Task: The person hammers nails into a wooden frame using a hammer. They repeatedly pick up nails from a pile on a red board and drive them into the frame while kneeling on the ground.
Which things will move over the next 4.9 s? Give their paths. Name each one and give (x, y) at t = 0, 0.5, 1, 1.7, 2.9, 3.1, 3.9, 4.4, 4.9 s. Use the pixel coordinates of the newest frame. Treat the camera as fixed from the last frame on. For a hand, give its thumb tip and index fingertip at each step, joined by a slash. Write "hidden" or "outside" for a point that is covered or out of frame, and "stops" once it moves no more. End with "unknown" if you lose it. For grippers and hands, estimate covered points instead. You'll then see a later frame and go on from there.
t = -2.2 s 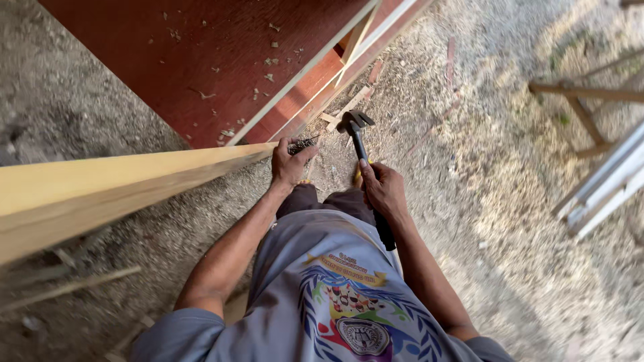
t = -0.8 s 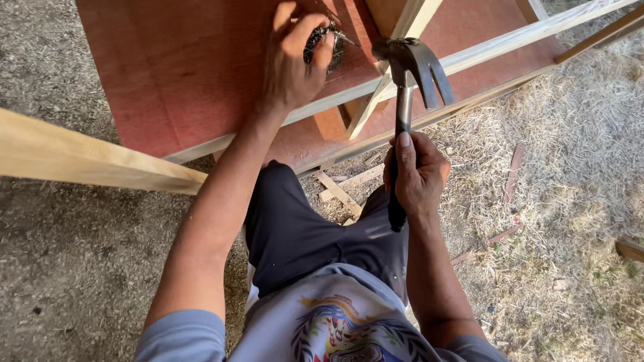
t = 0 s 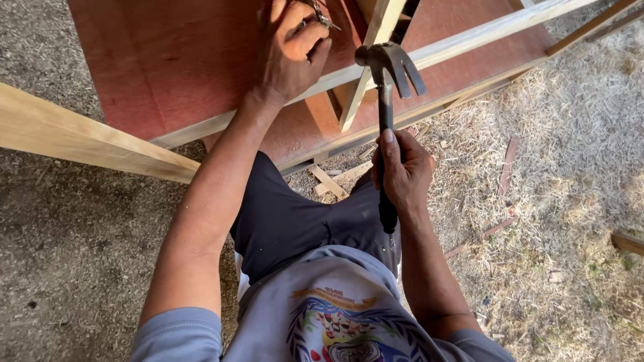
claw hammer with black grip: (386, 121) (388, 114) (389, 118) (395, 117) (401, 111) (399, 107) (401, 103) (417, 102) (416, 104)
left hand: (328, 39)/(325, 35) (283, 2)/(285, 14) (293, 8)/(291, 20) (322, 48)/(319, 37) (322, 24)/(323, 34) (315, 27)/(312, 42) (349, 52)/(360, 46) stops
right hand: (388, 132)/(377, 142) (390, 128)/(378, 141) (391, 131)/(379, 144) (397, 132)/(385, 143) (404, 123)/(392, 135) (403, 119)/(391, 133) (401, 102)/(398, 127) (413, 101)/(412, 131) (420, 105)/(410, 129)

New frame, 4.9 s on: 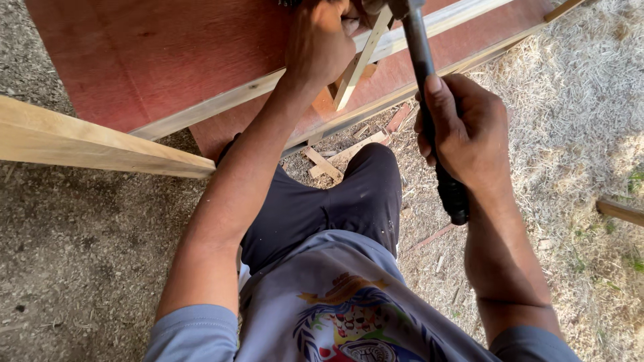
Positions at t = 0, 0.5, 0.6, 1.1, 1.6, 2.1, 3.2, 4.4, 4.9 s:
claw hammer with black grip: (428, 80) (409, 90) (400, 89) (425, 86) (418, 82) (410, 85) (410, 69) (434, 72) (415, 126)
left hand: (351, 21)/(353, 17) (288, 68)/(251, 41) (259, 75)/(207, 51) (314, 79)/(279, 41) (311, 53)/(311, 26) (325, 55)/(314, 26) (351, 39)/(337, 21) (341, 40)/(330, 24) (343, 36)/(331, 30)
right hand: (433, 81)/(420, 108) (392, 112)/(395, 117) (383, 113)/(387, 117) (416, 104)/(403, 108) (402, 85)/(405, 100) (396, 89)/(398, 99) (404, 63)/(402, 52) (437, 88)/(435, 69) (396, 140)/(386, 126)

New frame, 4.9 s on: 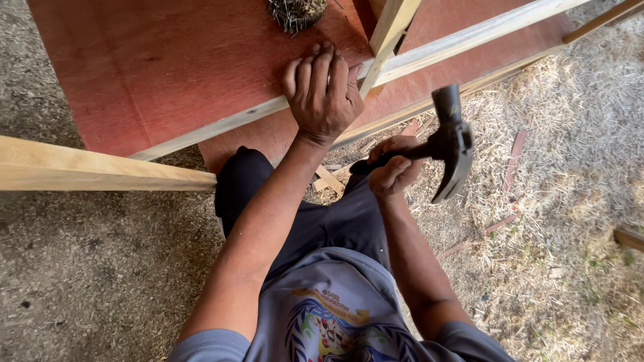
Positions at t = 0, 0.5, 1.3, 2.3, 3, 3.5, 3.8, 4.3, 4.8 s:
claw hammer with black grip: (421, 151) (396, 129) (425, 96) (421, 95) (406, 101) (421, 96) (399, 101) (421, 97) (442, 99)
left hand: (348, 60)/(337, 53) (357, 63)/(337, 56) (360, 61)/(343, 52) (359, 59)/(343, 50) (354, 59)/(343, 52) (357, 106)/(343, 95) (316, 72)/(324, 67) (326, 68)/(336, 63) (325, 72)/(338, 67)
right hand: (399, 164)/(391, 148) (377, 136)/(371, 133) (414, 83)/(415, 60) (415, 90)/(412, 68) (398, 96)/(399, 66) (417, 99)/(420, 67) (396, 96)/(398, 70) (413, 90)/(418, 58) (441, 115)/(438, 87)

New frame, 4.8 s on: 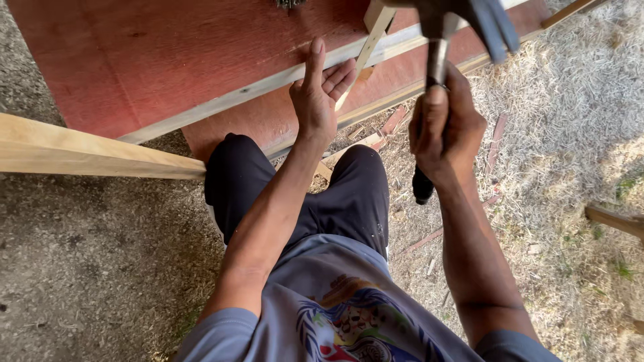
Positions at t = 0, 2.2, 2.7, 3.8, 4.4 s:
claw hammer with black grip: (436, 76) (366, 93) (330, 96) (348, 81) (342, 88)
right hand: (435, 92)/(431, 65) (345, 100)/(355, 98) (310, 110)/(323, 93) (321, 83)/(338, 76) (322, 97)/(340, 89)

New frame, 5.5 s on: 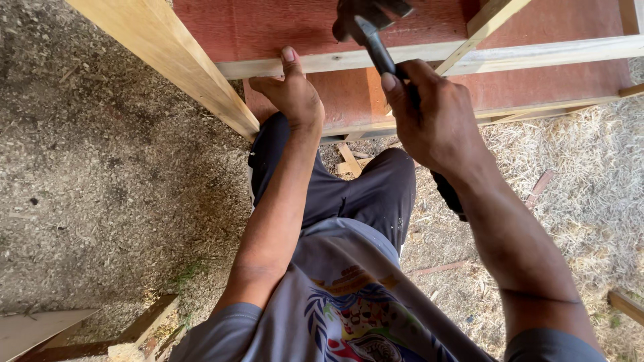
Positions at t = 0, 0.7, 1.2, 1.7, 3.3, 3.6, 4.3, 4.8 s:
claw hammer with black grip: (399, 82) (446, 63) (421, 72) (436, 82) (459, 91) (506, 95) (479, 90) (461, 85)
left hand: (288, 49)/(260, 56) (289, 45)/(251, 64) (292, 48)/(257, 59) (340, 81)/(334, 101) unknown
right hand: (389, 78)/(396, 88) (437, 72)/(424, 64) (408, 81)/(412, 56) (430, 78)/(435, 77) (458, 80)/(454, 83) (503, 86)/(487, 89) (469, 75)/(457, 77) (461, 80)/(450, 81)

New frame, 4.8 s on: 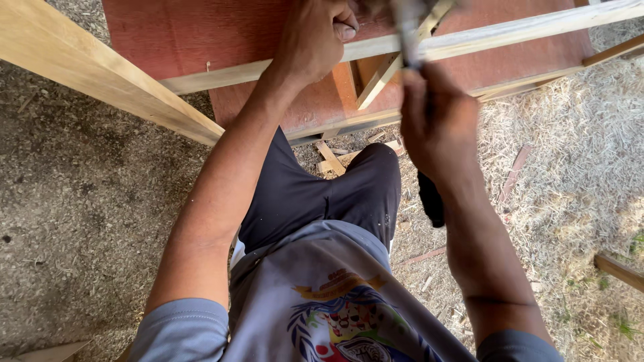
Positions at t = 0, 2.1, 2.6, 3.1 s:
claw hammer with black grip: (415, 75) (400, 81) (405, 78) (405, 77)
right hand: (413, 71)/(405, 73) (398, 80)/(397, 91) (402, 79)/(402, 82) (400, 73)/(391, 84)

